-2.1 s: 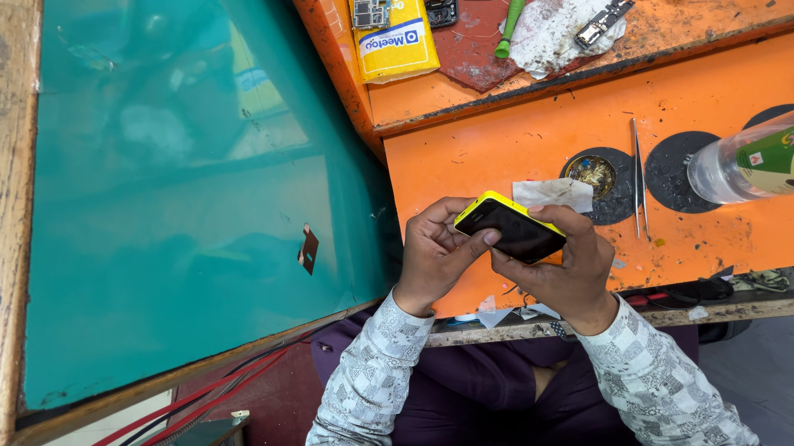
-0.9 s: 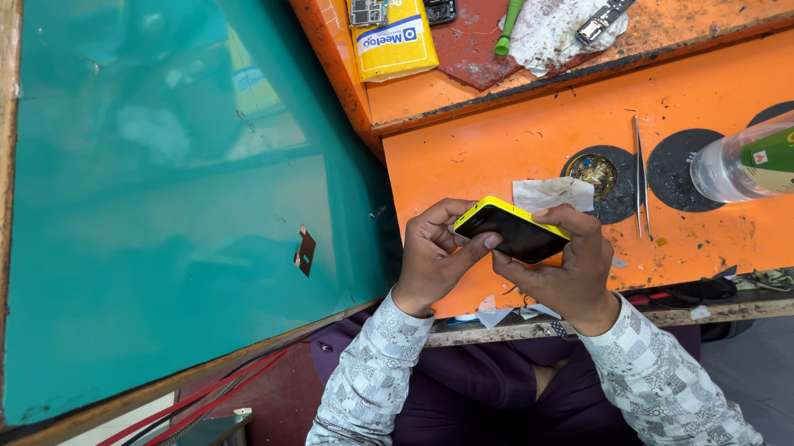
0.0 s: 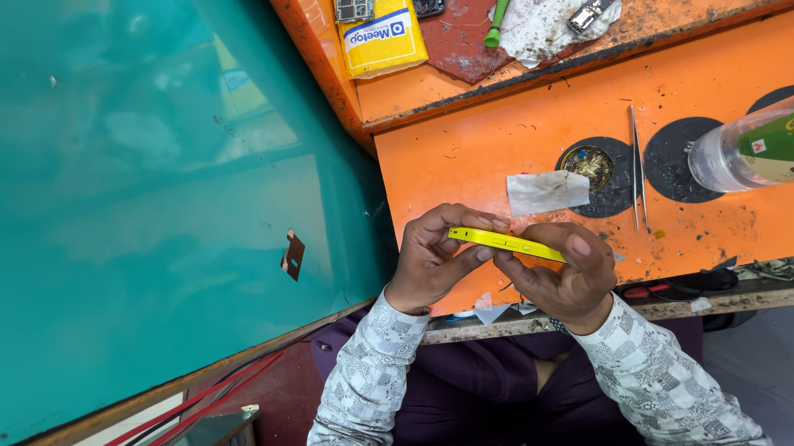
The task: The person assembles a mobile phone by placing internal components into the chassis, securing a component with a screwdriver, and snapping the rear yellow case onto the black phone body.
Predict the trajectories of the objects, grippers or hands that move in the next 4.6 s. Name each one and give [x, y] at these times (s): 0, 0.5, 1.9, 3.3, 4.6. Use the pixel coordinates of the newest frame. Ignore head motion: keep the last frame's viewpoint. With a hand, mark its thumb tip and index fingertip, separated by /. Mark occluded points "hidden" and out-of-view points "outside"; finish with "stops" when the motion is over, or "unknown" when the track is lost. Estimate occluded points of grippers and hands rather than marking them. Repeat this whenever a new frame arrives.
yellow phone case: [506, 243] [490, 253] [495, 210] [475, 218] [484, 211]
black phone body: [506, 247] [491, 264] [495, 211] [469, 228] [476, 219]
left hand: [490, 252]/[490, 226] [488, 299]/[477, 243] [456, 218]/[449, 170] [499, 250]/[446, 170] [517, 245]/[454, 168]
right hand: [498, 250]/[573, 234] [483, 296]/[519, 239] [519, 239]/[520, 191] [505, 256]/[508, 234] [501, 249]/[508, 219]

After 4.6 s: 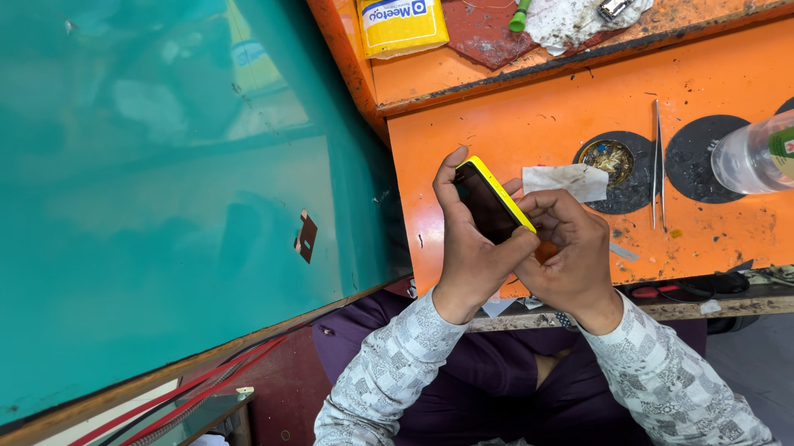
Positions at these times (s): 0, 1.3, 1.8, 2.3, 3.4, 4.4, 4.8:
yellow phone case: [496, 198] [503, 182] [517, 181] [515, 184] [539, 175] [529, 181] [508, 183]
black phone body: [488, 206] [516, 179] [528, 173] [521, 190] hidden [534, 192] [546, 178]
left hand: [529, 234]/[468, 153] [519, 245]/[473, 141] [527, 245]/[502, 152] [521, 239]/[506, 155] [516, 234]/[519, 182] [516, 236]/[508, 188] [510, 235]/[498, 166]
right hand: [511, 238]/[520, 207] [517, 227]/[530, 168] [517, 229]/[532, 162] [519, 229]/[530, 165] [530, 209]/[548, 154] [527, 235]/[553, 133] [565, 222]/[560, 149]

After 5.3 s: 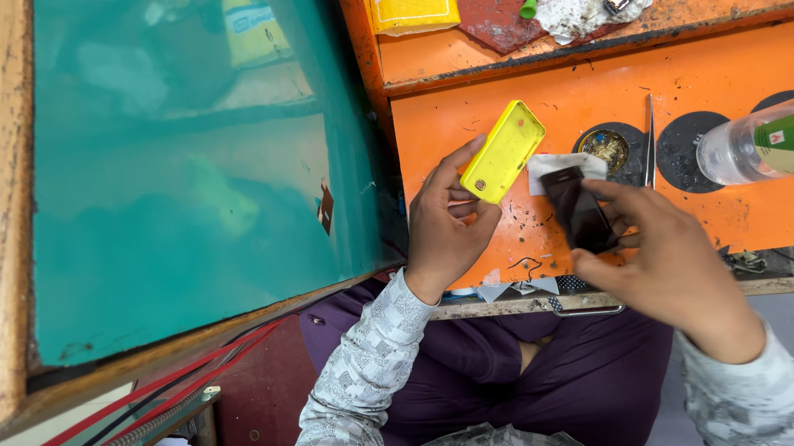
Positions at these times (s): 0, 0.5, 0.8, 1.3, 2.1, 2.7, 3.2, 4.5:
yellow phone case: [504, 152] [526, 167] [535, 171] [530, 169] stops
black phone body: [578, 211] [562, 216] stops
left hand: [494, 205]/[480, 141] [508, 223]/[500, 151] [517, 230]/[514, 155] [516, 230]/[506, 157] [512, 225]/[504, 155] [515, 227]/[506, 153] [515, 228]/[506, 153] [523, 226]/[507, 159]
right hand: [577, 257]/[590, 181] [564, 194]/[555, 182] [565, 184]/[551, 187] [562, 177]/[550, 180] [538, 196]/[539, 176] [560, 176]/[570, 150] [558, 194]/[566, 168] [540, 212]/[526, 184]

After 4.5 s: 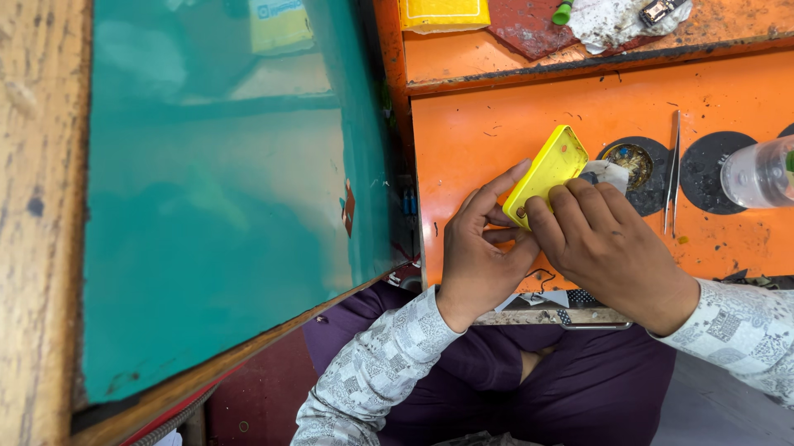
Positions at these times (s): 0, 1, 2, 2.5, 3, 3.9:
yellow phone case: [545, 176] [546, 236] stops
black phone body: [586, 186] [586, 186] [586, 186] [586, 186] [586, 186] [589, 219]
left hand: [538, 235]/[527, 166] [546, 315]/[536, 178] [549, 314]/[543, 178] [546, 313]/[541, 172] [549, 312]/[538, 178] [558, 297]/[530, 173]
right hand: [555, 221]/[544, 193] [574, 264]/[574, 253] [577, 276]/[561, 254] [589, 266]/[562, 244] [584, 255]/[555, 230] [569, 235]/[601, 188]

